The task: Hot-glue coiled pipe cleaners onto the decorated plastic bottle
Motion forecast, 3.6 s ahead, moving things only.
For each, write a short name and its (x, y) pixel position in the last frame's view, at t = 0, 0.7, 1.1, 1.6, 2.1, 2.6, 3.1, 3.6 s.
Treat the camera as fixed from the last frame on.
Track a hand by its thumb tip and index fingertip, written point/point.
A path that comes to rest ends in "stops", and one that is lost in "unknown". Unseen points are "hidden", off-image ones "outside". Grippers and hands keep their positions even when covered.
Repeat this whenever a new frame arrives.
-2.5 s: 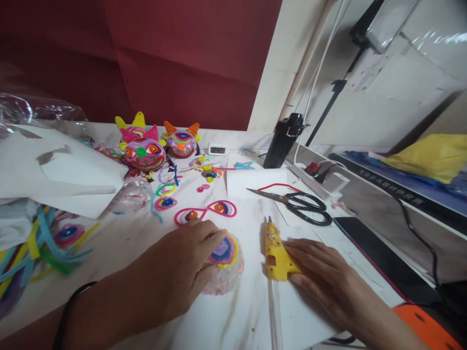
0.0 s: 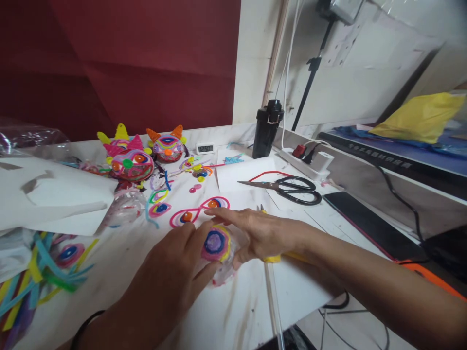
yellow hot glue gun: (273, 258) (273, 258) (273, 258) (273, 258) (273, 258) (273, 258) (273, 258) (270, 240)
decorated clear plastic bottle dome: (217, 255) (213, 257) (212, 257) (212, 264) (213, 265) (212, 268) (211, 271) (212, 265)
yellow pipe cleaner: (227, 249) (209, 274) (209, 275) (215, 284) (216, 281) (218, 283) (227, 278) (229, 271)
left hand: (207, 252)/(215, 231) (200, 237)/(213, 227) (207, 236)/(215, 225) (209, 252)/(223, 229) (212, 255)/(229, 239) (206, 256)/(231, 259) (200, 260)/(229, 253) (203, 260)/(226, 247)
right hand: (235, 264)/(201, 216) (220, 257)/(212, 245) (222, 256)/(215, 247) (222, 264)/(206, 244) (224, 262)/(218, 256) (225, 260)/(226, 256) (219, 286)/(213, 252) (282, 253)/(270, 235)

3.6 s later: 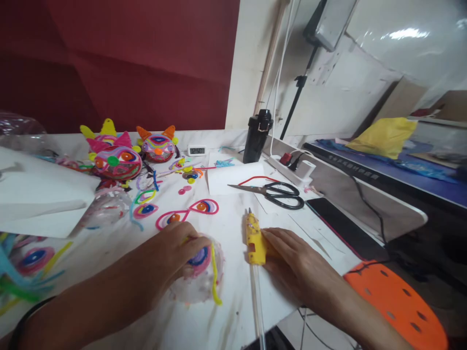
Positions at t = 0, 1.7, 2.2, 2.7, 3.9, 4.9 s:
yellow hot glue gun: (256, 243) (254, 309) (256, 307) (258, 305) (258, 308) (276, 296)
yellow pipe cleaner: (215, 274) (215, 264) (216, 263) (215, 261) (215, 261) (217, 273)
right hand: (267, 256)/(257, 238) (286, 343)/(260, 311) unknown

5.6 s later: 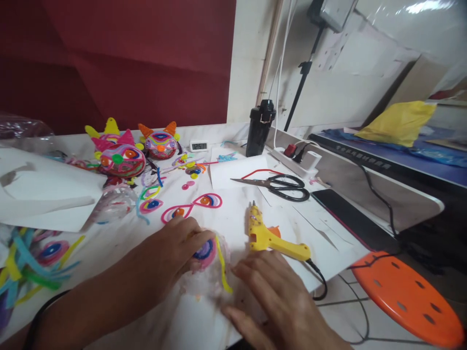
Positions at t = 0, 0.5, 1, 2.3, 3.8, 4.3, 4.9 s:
yellow pipe cleaner: (223, 264) (222, 255) (218, 259) (217, 252) (214, 258) (213, 260) (214, 262)
left hand: (191, 254)/(216, 242) (189, 255)/(217, 242) (191, 255)/(215, 245) (194, 256)/(218, 246) (207, 277)/(218, 257) (197, 264)/(224, 253) (193, 261)/(220, 241)
right hand: (233, 306)/(234, 278) (236, 281)/(225, 271) (223, 272)/(215, 289) (216, 281)/(201, 278) (226, 282)/(211, 274) (238, 288)/(210, 280) (218, 252)/(212, 254)

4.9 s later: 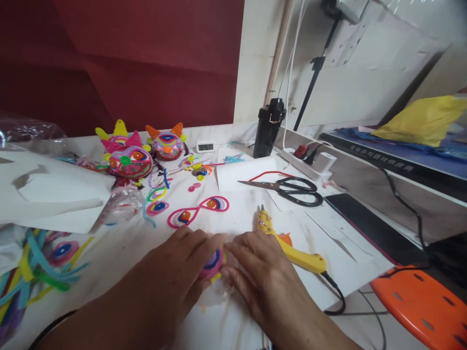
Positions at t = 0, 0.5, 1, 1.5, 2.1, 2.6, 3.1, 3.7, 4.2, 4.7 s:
yellow pipe cleaner: (221, 270) (222, 269) (222, 268) (228, 264) (228, 278) (233, 281) (229, 277) (228, 273) (228, 272) (228, 264)
left hand: (199, 269)/(227, 249) (197, 267)/(220, 234) (200, 260)/(218, 234) (207, 263)/(221, 232) (206, 255)/(224, 243) (214, 266)/(221, 256) (209, 269)/(219, 225) (190, 283)/(217, 221) (208, 278)/(229, 244) (196, 270)/(236, 262)
right hand: (225, 261)/(219, 261) (222, 258)/(227, 268) (218, 289)/(220, 247) (228, 267)/(221, 253) (227, 260)/(222, 257) (224, 268)/(214, 259) (221, 261)/(208, 255) (228, 259)/(211, 250) (226, 256)/(219, 261) (236, 278)/(224, 284)

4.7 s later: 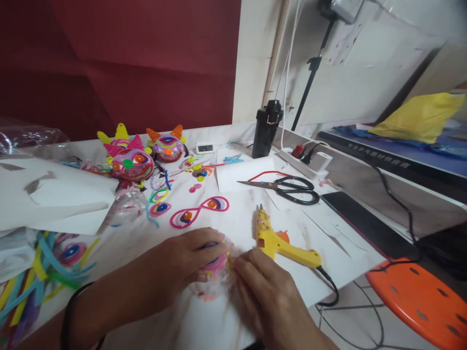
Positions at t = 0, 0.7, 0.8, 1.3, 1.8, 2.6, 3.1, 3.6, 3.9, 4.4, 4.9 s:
yellow hot glue gun: (269, 240) (269, 240) (269, 240) (269, 240) (269, 240) (271, 240) (300, 310) (283, 305) (284, 307) (278, 323) (282, 314)
yellow pipe cleaner: (229, 261) (235, 261) (234, 261) (233, 257) (234, 260) (235, 256) stops
left hand: (200, 267)/(236, 259) (214, 269)/(236, 257) (215, 269)/(235, 260) (215, 268)/(240, 257) (213, 267)/(236, 258) stops
right hand: (237, 273)/(226, 280) (244, 265)/(232, 266) (242, 265)/(232, 269) (235, 267)/(230, 254) (268, 259)/(253, 248) (288, 252)/(276, 235) (326, 336)/(302, 304) outside/(284, 301) outside/(283, 308) (310, 349)/(283, 319) outside/(288, 309)

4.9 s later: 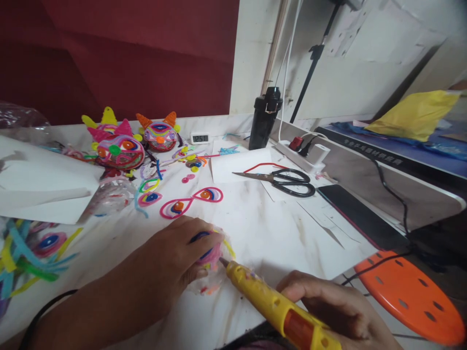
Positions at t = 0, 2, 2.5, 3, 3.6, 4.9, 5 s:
yellow hot glue gun: (273, 305) (276, 298) (273, 305) (293, 312) (263, 234) stops
yellow pipe cleaner: (228, 247) (229, 245) (229, 246) (228, 243) (229, 246) (222, 257) (222, 256)
right hand: (304, 344)/(279, 300) (300, 336)/(281, 294) (302, 336)/(280, 301) outside/(307, 306) (270, 253)/(255, 242) (225, 264)/(212, 274) (228, 262)/(216, 276)

